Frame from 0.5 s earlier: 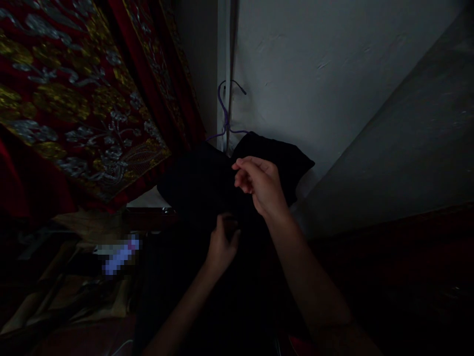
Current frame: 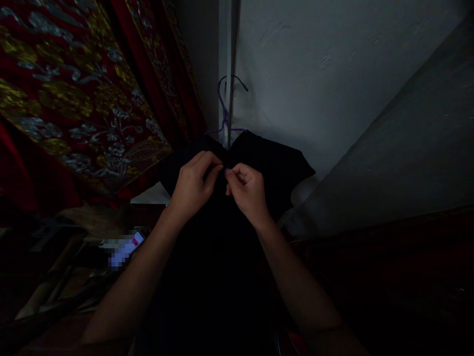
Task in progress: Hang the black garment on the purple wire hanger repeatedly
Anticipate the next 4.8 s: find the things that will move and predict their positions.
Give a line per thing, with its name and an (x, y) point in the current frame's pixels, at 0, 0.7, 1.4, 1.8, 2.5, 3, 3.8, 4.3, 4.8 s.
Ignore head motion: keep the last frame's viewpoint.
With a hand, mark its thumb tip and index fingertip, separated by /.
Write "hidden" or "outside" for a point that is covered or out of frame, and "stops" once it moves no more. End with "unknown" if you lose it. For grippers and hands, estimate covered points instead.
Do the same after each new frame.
black garment: (230, 237) (214, 244) (218, 279) (241, 277) (211, 255) (221, 256) (238, 235) (234, 229) (235, 230)
purple wire hanger: (225, 136) (225, 136) (225, 136) (225, 136) (225, 136) (235, 141) (225, 138) (224, 135) (228, 128)
left hand: (220, 167)/(222, 171) (163, 205)/(164, 211) (216, 227)/(219, 222) (227, 277)/(222, 262) (178, 227)/(168, 240) (188, 170)/(197, 170) (186, 147)/(191, 144) (178, 160)/(182, 151) (166, 158)/(167, 154)
right hand: (226, 170)/(230, 183) (231, 228)/(232, 237) (227, 230)/(223, 224) (251, 220)/(251, 222) (257, 172)/(265, 183) (265, 179)/(273, 192) (316, 145)/(314, 155) unknown

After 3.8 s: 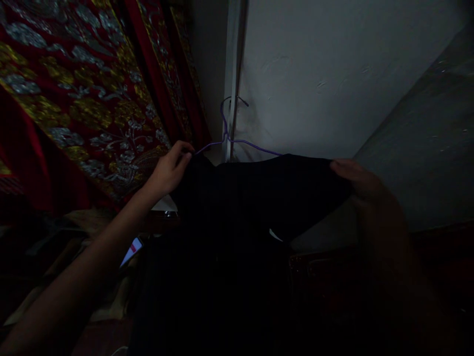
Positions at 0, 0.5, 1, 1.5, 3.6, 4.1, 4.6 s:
black garment: (237, 242) (234, 237) (234, 237) (235, 233) (223, 242) (221, 236) (231, 232)
purple wire hanger: (228, 148) (227, 145) (231, 139) (220, 136) (233, 158) (221, 141) (259, 122)
left hand: (191, 156)/(196, 153) (183, 167)/(187, 159) (172, 165)/(173, 161) (193, 161)/(192, 141) (204, 226)/(198, 214) (195, 215)/(190, 208) (202, 216)/(199, 208)

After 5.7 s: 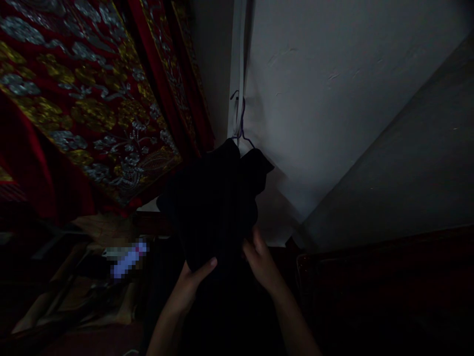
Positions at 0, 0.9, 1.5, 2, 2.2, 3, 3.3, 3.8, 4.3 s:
black garment: (224, 242) (232, 251) (236, 248) (238, 255) (240, 252) (226, 260) (227, 283) (238, 296) (255, 302)
left hand: (214, 256)/(207, 245) (224, 260)/(222, 245) (250, 259)/(250, 265) (236, 180)/(241, 167) (244, 173)/(243, 172) (174, 212)/(178, 213) (211, 229)/(213, 229) (232, 240)/(238, 224) (247, 265)/(256, 253)
right hand: (240, 236)/(237, 225) (236, 257)/(237, 269) (246, 168)/(242, 177) (249, 170)/(246, 183) (246, 174)/(244, 187) (248, 239)/(247, 252) (233, 263)/(236, 243) (244, 236)/(241, 244) (266, 238)/(260, 245)

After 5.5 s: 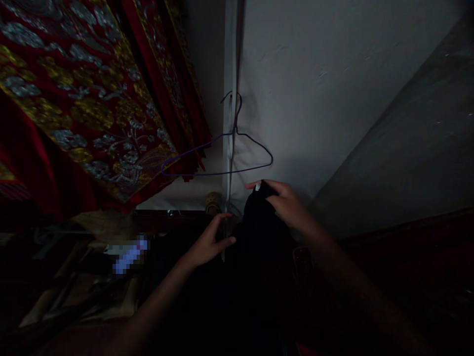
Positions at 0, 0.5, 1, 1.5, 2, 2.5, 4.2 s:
black garment: (248, 272) (234, 260) (223, 258) (223, 257) (241, 238) (235, 234) (228, 234)
purple wire hanger: (233, 144) (233, 144) (233, 144) (245, 145) (240, 141) (235, 140) hidden
left hand: (236, 242)/(235, 221) (223, 235)/(218, 241) (188, 217)/(189, 222) (195, 163)/(204, 146) (190, 149)/(189, 150) (188, 154)/(192, 154) (217, 204)/(225, 187)
right hand: (261, 199)/(246, 188) (253, 178)/(246, 172) (263, 175)/(269, 181) (261, 190)/(252, 187) unknown

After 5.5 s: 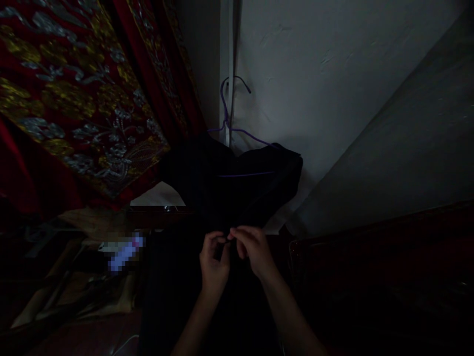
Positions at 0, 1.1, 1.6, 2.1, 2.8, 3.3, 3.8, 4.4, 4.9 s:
black garment: (230, 242) (230, 237) (224, 242) (231, 283) (245, 280) (238, 258) (210, 258) (227, 249) (233, 238)
left hand: (227, 242)/(224, 237) (174, 137)/(179, 146) (187, 202)/(188, 204) (231, 210)/(234, 212) (227, 283)/(224, 282) (214, 249)/(217, 238) (173, 208)/(174, 211) (185, 159)/(191, 148) (181, 146)/(179, 154)
right hand: (231, 222)/(229, 235) (225, 185)/(228, 196) (234, 226)/(230, 235) (227, 232)/(223, 221) (257, 201)/(273, 201) (263, 158)/(263, 159) (251, 167)/(263, 178) (287, 161)/(287, 143) unknown

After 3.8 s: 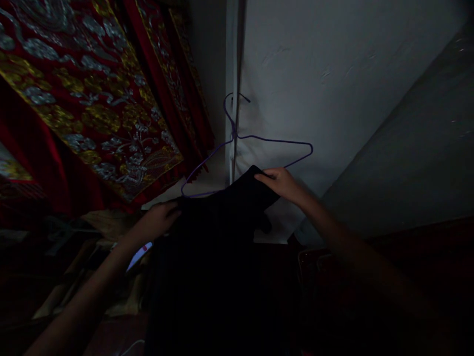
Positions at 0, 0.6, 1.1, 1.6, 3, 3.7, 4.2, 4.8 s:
black garment: (215, 262) (231, 253) (237, 244) (234, 239) (228, 220) (229, 224) (230, 237) (222, 238)
purple wire hanger: (236, 149) (234, 151) (229, 148) (229, 146) (270, 124) (258, 122) (241, 146) (238, 139)
left hand: (182, 212)/(182, 216) (193, 167)/(199, 157) (190, 154)/(188, 162) (182, 155)/(184, 161) (178, 177)/(201, 180) (211, 217)/(208, 213) (208, 231)/(200, 226) (220, 252)/(224, 256)
right hand: (256, 175)/(268, 186) (290, 169)/(290, 152) unknown

